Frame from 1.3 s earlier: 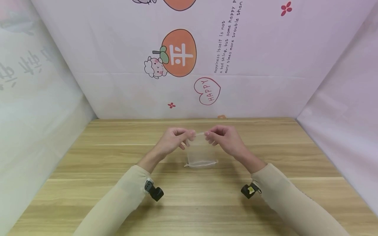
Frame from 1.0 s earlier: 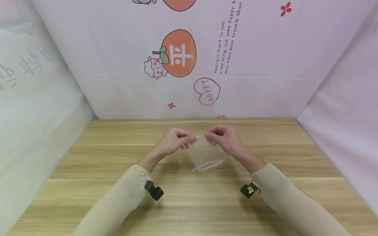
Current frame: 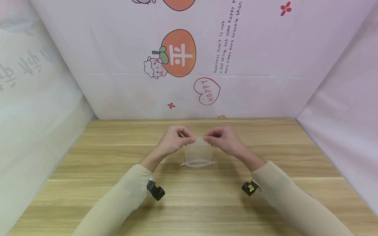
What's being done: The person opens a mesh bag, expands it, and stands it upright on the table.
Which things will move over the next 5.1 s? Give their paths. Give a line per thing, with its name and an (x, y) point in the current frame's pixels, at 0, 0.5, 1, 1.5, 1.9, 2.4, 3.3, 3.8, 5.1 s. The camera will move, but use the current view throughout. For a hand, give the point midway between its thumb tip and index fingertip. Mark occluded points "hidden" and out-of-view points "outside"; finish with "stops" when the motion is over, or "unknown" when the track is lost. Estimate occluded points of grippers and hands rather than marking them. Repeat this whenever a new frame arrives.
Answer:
translucent white mesh drawstring bag: (198, 151) (198, 152) (197, 152) (196, 144) (199, 147) (198, 149) (200, 151) (202, 152) (196, 134)
left hand: (198, 140) (202, 137) (201, 138) (199, 133) (202, 134) (200, 135) (202, 135) (204, 135) (193, 126)

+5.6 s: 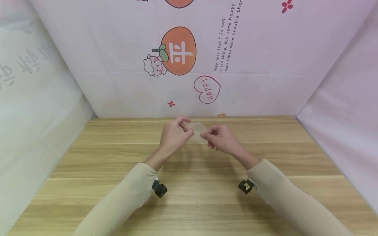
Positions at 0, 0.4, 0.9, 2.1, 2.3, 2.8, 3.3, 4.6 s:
translucent white mesh drawstring bag: (197, 132) (198, 135) (199, 138) (194, 146) (195, 147) (195, 142) (197, 145) (203, 150)
left hand: (194, 126) (194, 132) (196, 135) (204, 134) (205, 136) (201, 131) (203, 131) (203, 134)

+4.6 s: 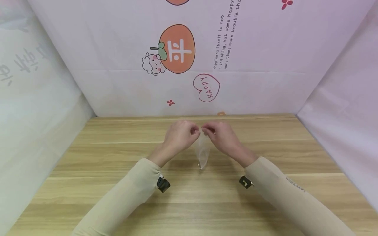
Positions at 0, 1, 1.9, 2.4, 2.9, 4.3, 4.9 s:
translucent white mesh drawstring bag: (203, 149) (198, 146) (195, 144) (199, 136) stops
left hand: (203, 133) (198, 137) (194, 141) (196, 134) (192, 135) (194, 133) (191, 132)
right hand: (206, 130) (205, 130) (208, 135) (211, 131) (209, 133) (210, 136) (210, 137)

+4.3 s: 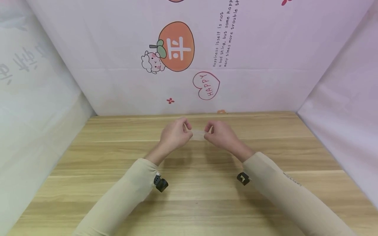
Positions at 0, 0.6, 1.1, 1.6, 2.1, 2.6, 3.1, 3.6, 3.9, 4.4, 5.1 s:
translucent white mesh drawstring bag: (198, 135) (198, 135) (198, 133) (201, 137) (198, 139) (198, 144) (198, 143) (195, 142) (199, 142) (196, 135) (196, 130)
right hand: (210, 134) (210, 135) (210, 136) (203, 128) (207, 129) stops

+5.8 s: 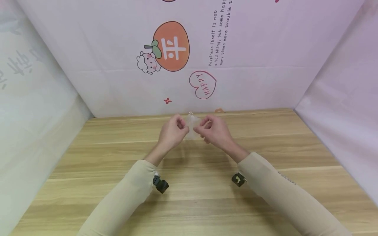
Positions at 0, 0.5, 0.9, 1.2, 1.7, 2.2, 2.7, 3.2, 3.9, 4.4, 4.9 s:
translucent white mesh drawstring bag: (193, 128) (193, 127) (193, 127) (193, 127) (193, 122) (194, 117) (194, 117) (193, 118) (195, 117) (196, 124) (196, 128)
left hand: (189, 128) (190, 127) (191, 127) (190, 126) (189, 123) (190, 119) (191, 120) (189, 122) (190, 132) (186, 122) (189, 125)
right hand: (202, 128) (203, 128) (205, 128) (203, 126) (208, 123) (203, 127) (200, 123) (203, 120) (209, 115) (211, 117) (210, 125)

